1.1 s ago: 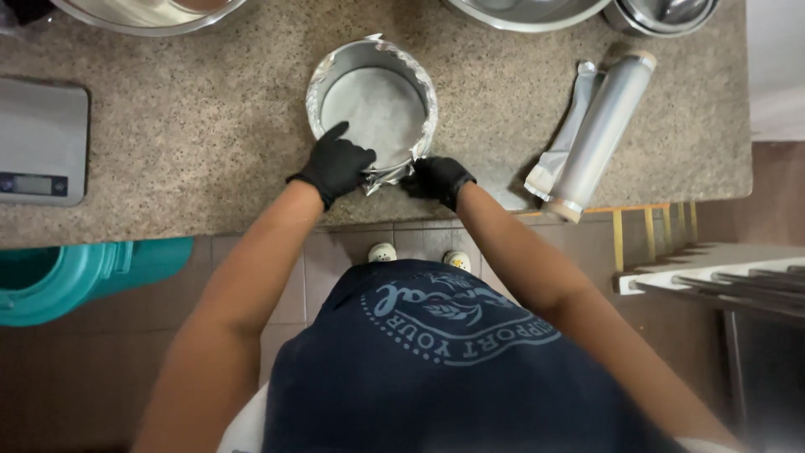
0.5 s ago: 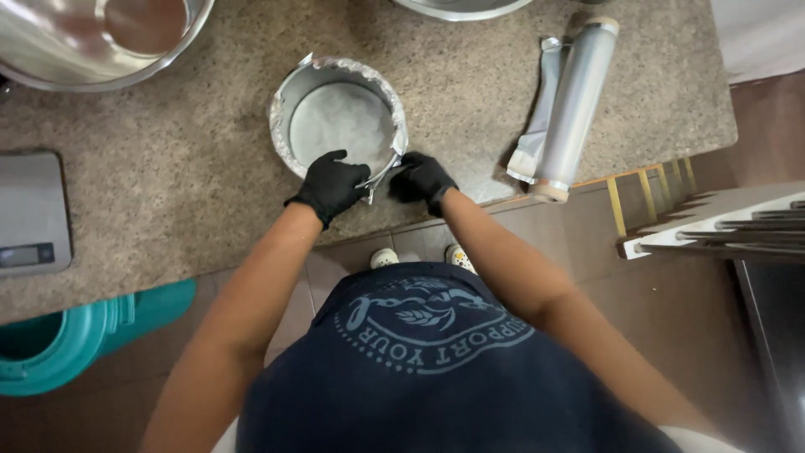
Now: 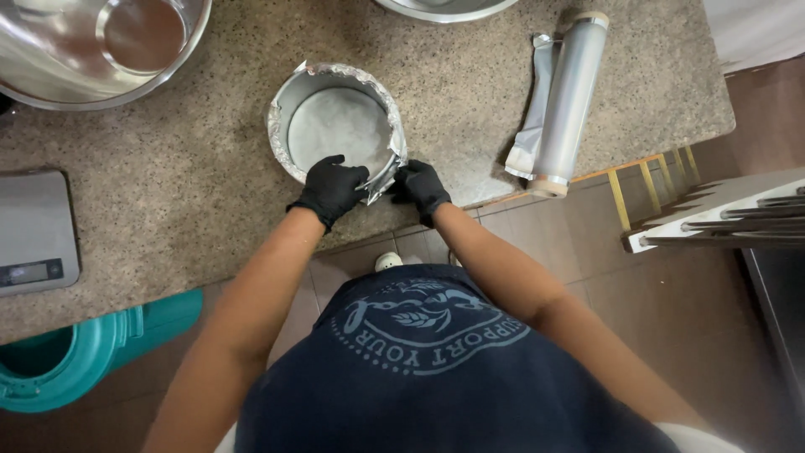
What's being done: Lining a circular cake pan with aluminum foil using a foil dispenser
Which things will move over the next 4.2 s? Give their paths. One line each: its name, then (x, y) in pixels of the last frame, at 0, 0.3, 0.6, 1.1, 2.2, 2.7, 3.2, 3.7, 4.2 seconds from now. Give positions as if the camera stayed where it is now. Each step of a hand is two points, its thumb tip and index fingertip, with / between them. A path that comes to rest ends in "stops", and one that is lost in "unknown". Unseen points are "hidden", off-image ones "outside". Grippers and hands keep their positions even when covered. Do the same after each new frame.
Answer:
round cake pan wrapped in aluminum foil: (337, 128) (339, 129) (335, 131) (333, 126) (333, 126) (333, 127) (331, 131) (331, 135) (362, 144)
left hand: (369, 191)/(363, 180) (375, 194)/(366, 184) (375, 197)/(364, 184) (374, 191)/(361, 184) (378, 171)/(368, 186) (378, 186)/(366, 181) (387, 182)/(373, 166) (377, 182)/(372, 178) (364, 173)/(342, 133)
right hand: (381, 177)/(386, 168) (384, 170)/(382, 159) (395, 171)/(398, 162) (363, 214)/(376, 197) (378, 196)/(371, 182) (382, 180)/(379, 174) (398, 162)/(404, 155) (389, 171)/(389, 172) (401, 154)/(424, 136)

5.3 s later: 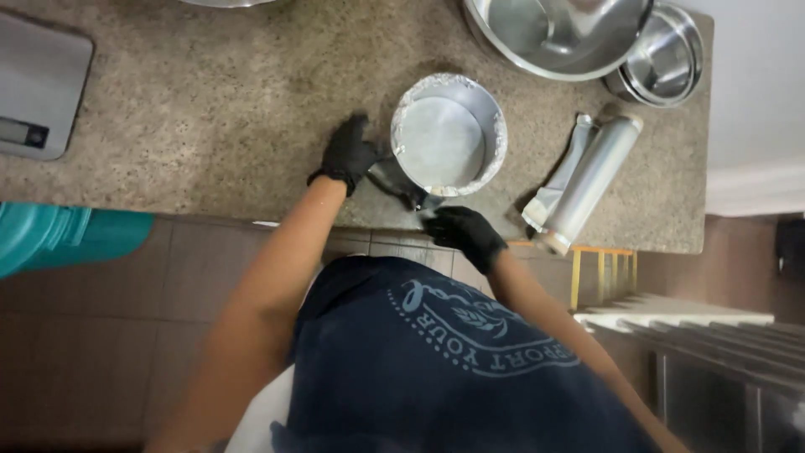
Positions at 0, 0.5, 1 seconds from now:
round cake pan wrapped in aluminum foil: (448, 136) (422, 127) (410, 115)
left hand: (384, 145)/(381, 119) (415, 189)/(408, 182) (434, 185)/(418, 175)
right hand: (445, 212)/(437, 209) (417, 203)/(432, 196) (433, 214)/(436, 202)

